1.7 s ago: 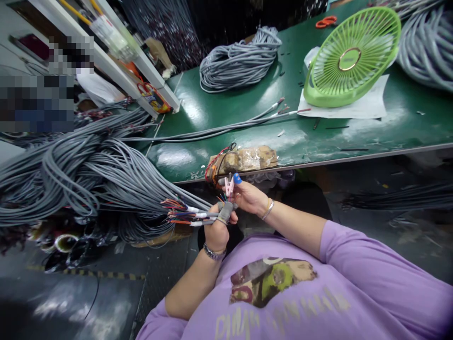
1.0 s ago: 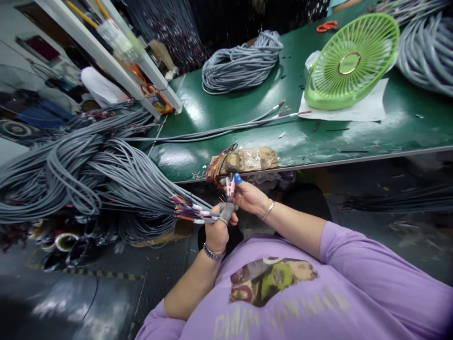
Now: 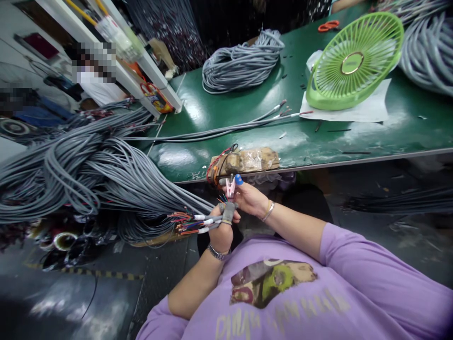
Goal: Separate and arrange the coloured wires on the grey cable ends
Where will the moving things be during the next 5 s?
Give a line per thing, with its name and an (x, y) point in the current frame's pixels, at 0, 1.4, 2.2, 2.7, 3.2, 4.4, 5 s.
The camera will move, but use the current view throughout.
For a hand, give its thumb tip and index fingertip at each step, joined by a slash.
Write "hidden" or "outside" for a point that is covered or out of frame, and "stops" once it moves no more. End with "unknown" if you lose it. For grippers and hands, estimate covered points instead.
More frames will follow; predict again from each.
bunch of grey cables with coloured wire ends: (206, 222) (204, 227) (213, 232) (201, 229) (203, 226) (205, 225) (209, 223)
left hand: (231, 205)/(235, 213) (228, 210)/(234, 220) (234, 221)/(238, 230) (226, 214)/(233, 219) (227, 213)/(234, 218) (229, 212)/(235, 220) (233, 214)/(237, 225)
right hand: (234, 173)/(227, 187) (240, 173)/(227, 187) (230, 214)/(233, 214) (232, 213)/(236, 212) (229, 208)/(227, 206) (236, 188)/(233, 193) (231, 211)/(228, 201)

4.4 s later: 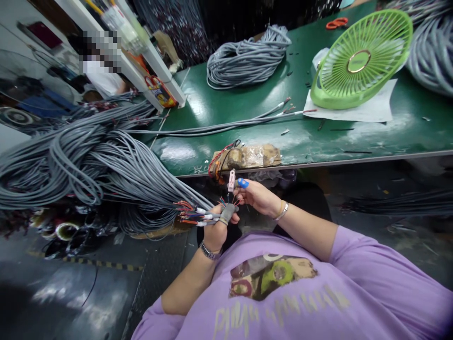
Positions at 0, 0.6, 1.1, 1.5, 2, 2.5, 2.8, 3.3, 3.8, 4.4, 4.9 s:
bunch of grey cables with coloured wire ends: (206, 217) (210, 216) (206, 219) (205, 216) (209, 210) (211, 208) (208, 213) (216, 220) (209, 214) (210, 228) (198, 223)
right hand: (237, 182)/(234, 188) (232, 205)/(229, 196) (231, 202)/(233, 193) (235, 177)/(233, 188) (237, 165)/(227, 181) (235, 164)/(225, 180) (240, 165)/(226, 182) (234, 202)/(236, 201) (238, 201)/(237, 200) (228, 208)/(233, 208) (228, 203)/(233, 203)

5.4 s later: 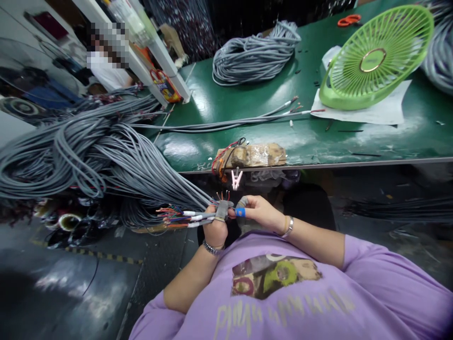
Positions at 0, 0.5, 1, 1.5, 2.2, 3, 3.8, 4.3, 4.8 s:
bunch of grey cables with coloured wire ends: (197, 218) (198, 207) (208, 203) (204, 212) (211, 208) (212, 208) (207, 210) (209, 213) (210, 217)
left hand: (224, 203)/(229, 206) (231, 198)/(236, 203) (237, 198)/(240, 206) (234, 203)/(237, 212) (236, 198)/(240, 208) (236, 200)/(239, 209) (232, 197)/(236, 204) (232, 202)/(236, 208) (232, 203)/(236, 212)
right hand: (235, 215)/(241, 213) (241, 170)/(234, 184) (239, 163)/(232, 178) (244, 165)/(228, 180) (243, 170)/(239, 180) (245, 165)/(232, 177) (241, 166)/(233, 180) (244, 166)/(232, 178) (240, 193)/(238, 195)

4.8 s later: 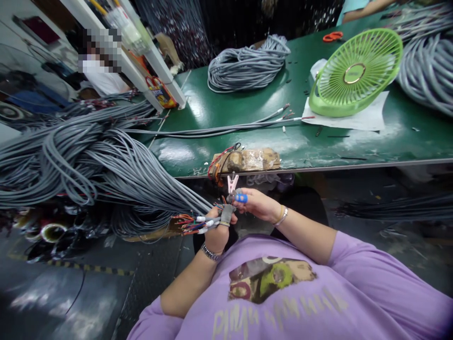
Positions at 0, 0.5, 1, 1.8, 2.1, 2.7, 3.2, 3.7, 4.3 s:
bunch of grey cables with coloured wire ends: (207, 222) (202, 224) (207, 214) (202, 221) (209, 226) (207, 228) (207, 226) (196, 221) (206, 215)
right hand: (235, 197)/(234, 199) (234, 193)/(240, 196) (235, 169)/(226, 184) (237, 205)/(238, 205) (236, 191)/(243, 199) (230, 202)/(234, 204) (230, 205)/(233, 206) (239, 188)/(238, 195) (237, 170)/(228, 184)

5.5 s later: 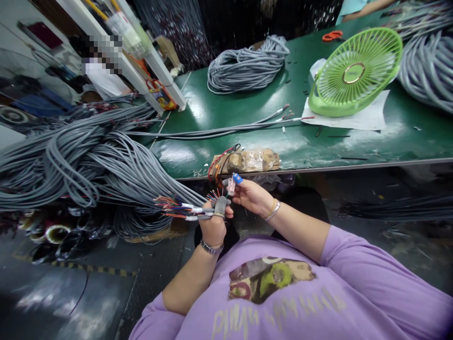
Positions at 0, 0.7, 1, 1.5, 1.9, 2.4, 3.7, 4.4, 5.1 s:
bunch of grey cables with coloured wire ends: (196, 211) (194, 220) (193, 225) (219, 221) (216, 232) (166, 268) (219, 226) (198, 223) (208, 224)
left hand: (222, 198)/(225, 204) (222, 205)/(227, 210) (218, 212)/(226, 212) (237, 219)/(237, 218) (232, 232)/(237, 218) (189, 246)/(200, 232) (236, 228)/(233, 232) (220, 212)/(225, 215) (232, 219)/(229, 221)
right hand: (232, 173)/(229, 184) (242, 175)/(234, 187) (246, 184)/(242, 192) (231, 225)/(227, 215) (241, 221)/(237, 218) (266, 196)/(264, 193) (221, 220)/(228, 216) (227, 208)/(232, 208) (222, 217)/(232, 214)

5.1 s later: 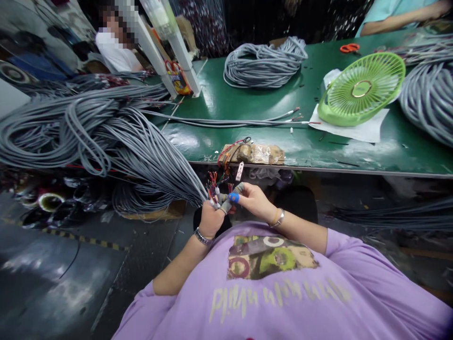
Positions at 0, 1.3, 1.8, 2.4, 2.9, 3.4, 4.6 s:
bunch of grey cables with coloured wire ends: (216, 202) (208, 202) (211, 199) (218, 203) (212, 202) (211, 205) (218, 181)
left hand: (237, 201)/(234, 202) (227, 195)/(228, 200) (233, 201)/(231, 212) (238, 210)/(232, 219) (232, 203)/(230, 214) (230, 202)/(230, 210) (236, 188)/(233, 194)
right hand: (230, 196)/(237, 196) (232, 199)/(236, 198) (240, 185)/(238, 188) (234, 201)/(238, 201) (237, 189)/(235, 191) (232, 201)/(236, 199) (245, 159)/(234, 172)

